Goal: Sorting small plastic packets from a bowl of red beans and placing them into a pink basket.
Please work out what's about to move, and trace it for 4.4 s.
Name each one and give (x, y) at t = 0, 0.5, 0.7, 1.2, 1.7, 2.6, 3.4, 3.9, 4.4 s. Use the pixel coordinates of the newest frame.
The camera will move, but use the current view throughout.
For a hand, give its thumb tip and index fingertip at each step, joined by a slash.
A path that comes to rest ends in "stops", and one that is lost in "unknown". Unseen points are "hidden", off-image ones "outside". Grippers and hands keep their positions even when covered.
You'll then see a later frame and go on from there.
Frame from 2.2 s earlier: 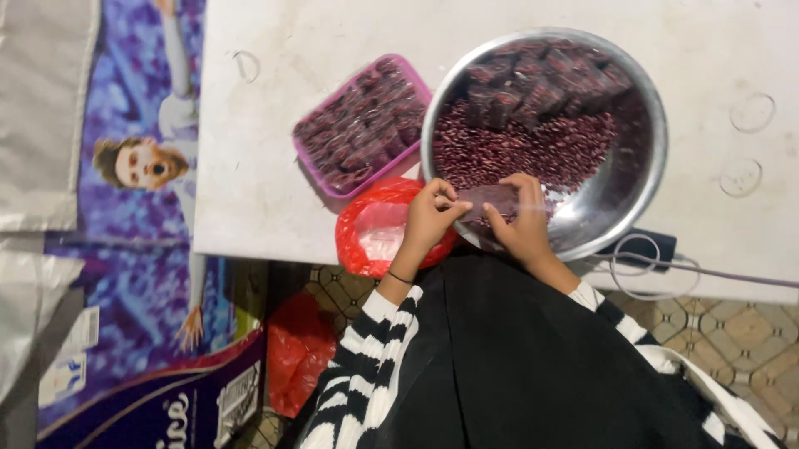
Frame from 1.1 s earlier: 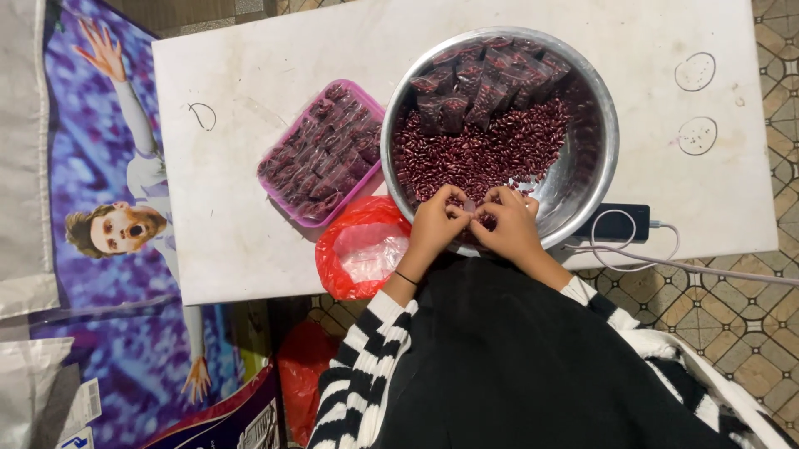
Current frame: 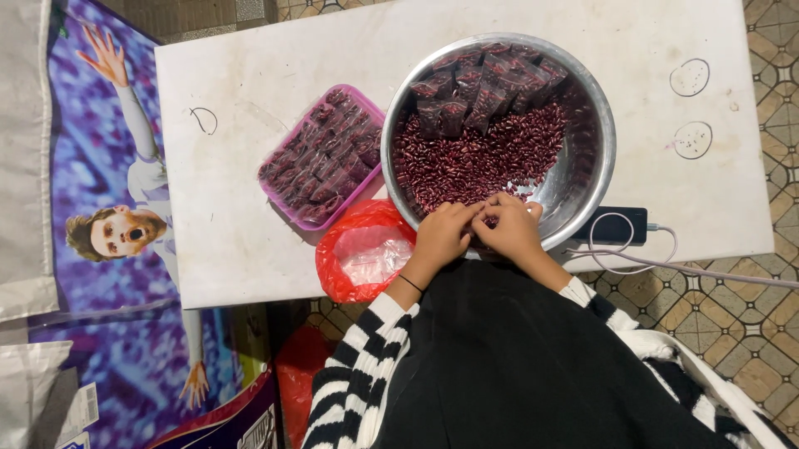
small clear plastic packet of red beans: (472, 223) (468, 219) (469, 220) (469, 221) (468, 222) (465, 214) (445, 205) (447, 205) (459, 207)
left hand: (468, 237)/(480, 207) (471, 232)/(477, 202) (476, 233)/(477, 205) (476, 232)/(474, 207) (477, 234)/(475, 208) (475, 219)/(469, 201) (464, 208)/(452, 189) (466, 209)/(454, 190) (472, 215)/(463, 194)
right hand: (474, 220)/(480, 226) (474, 221)/(477, 218) (475, 223)/(479, 223) (478, 219)/(483, 222) (476, 217)/(481, 214) (483, 202)/(482, 193) (515, 184)/(522, 154) (502, 215)/(502, 202) (483, 204)/(482, 193)

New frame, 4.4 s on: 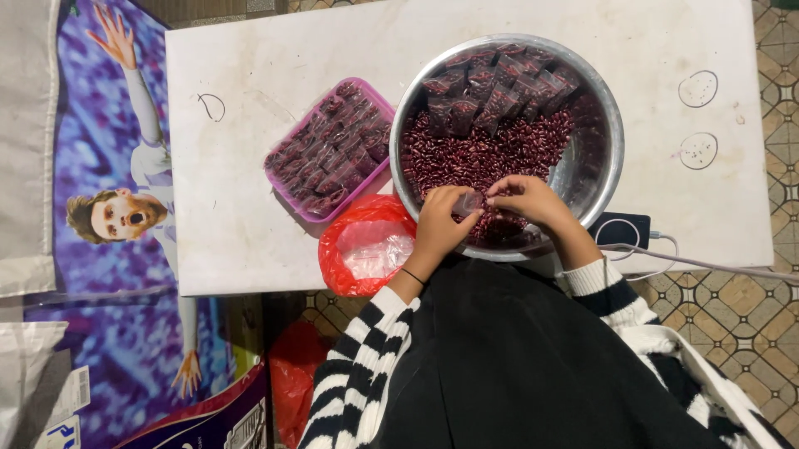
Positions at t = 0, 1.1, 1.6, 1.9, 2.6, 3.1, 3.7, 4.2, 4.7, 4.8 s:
small clear plastic packet of red beans: (467, 205) (450, 204) (448, 207) (451, 205) (452, 208) (458, 206) (466, 208) stops
right hand: (491, 203)/(490, 192) (459, 186)/(438, 159) (452, 203)/(447, 192) (486, 206)/(474, 198) (473, 231)/(467, 216) (496, 208)/(490, 203) (494, 200)/(481, 190) (499, 203)/(480, 194) (496, 209)/(475, 189) (495, 209)/(474, 188)

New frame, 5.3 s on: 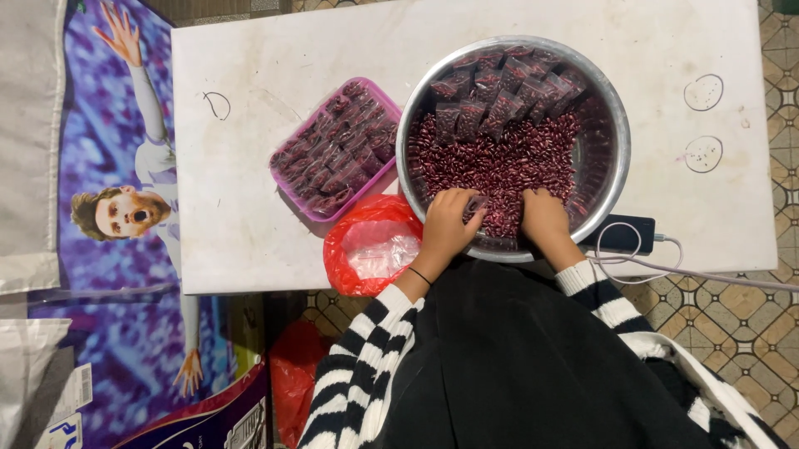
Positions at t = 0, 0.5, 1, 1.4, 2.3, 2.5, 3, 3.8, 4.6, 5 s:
left hand: (484, 213)/(478, 193) (482, 216)/(478, 196) (479, 218)/(476, 198) (478, 219)/(476, 198) (481, 219)/(477, 199) (482, 218)/(477, 196) (487, 211)/(483, 195) (477, 216)/(474, 200) (487, 229)/(482, 200) (485, 225)/(481, 200)
right hand: (532, 214)/(528, 201) (491, 212)/(489, 201) (484, 204)/(481, 197) (484, 204)/(478, 196) (494, 206)/(486, 194) (514, 204)/(512, 191) (495, 198)/(486, 197) (480, 191)/(475, 196) (475, 201)/(463, 202) (470, 192)/(461, 204)

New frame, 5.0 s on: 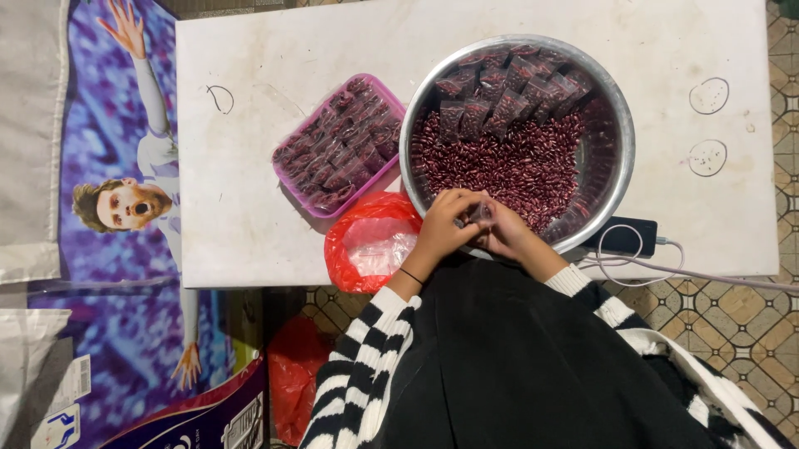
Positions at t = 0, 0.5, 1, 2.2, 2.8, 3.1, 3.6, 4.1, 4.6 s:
right hand: (473, 190)/(463, 202) (487, 183)/(459, 191) (501, 215)/(507, 190) (491, 215)/(487, 205) (499, 215)/(486, 194) (508, 201)/(506, 183) (521, 219)/(520, 214) (483, 214)/(480, 204) (522, 220)/(521, 204)

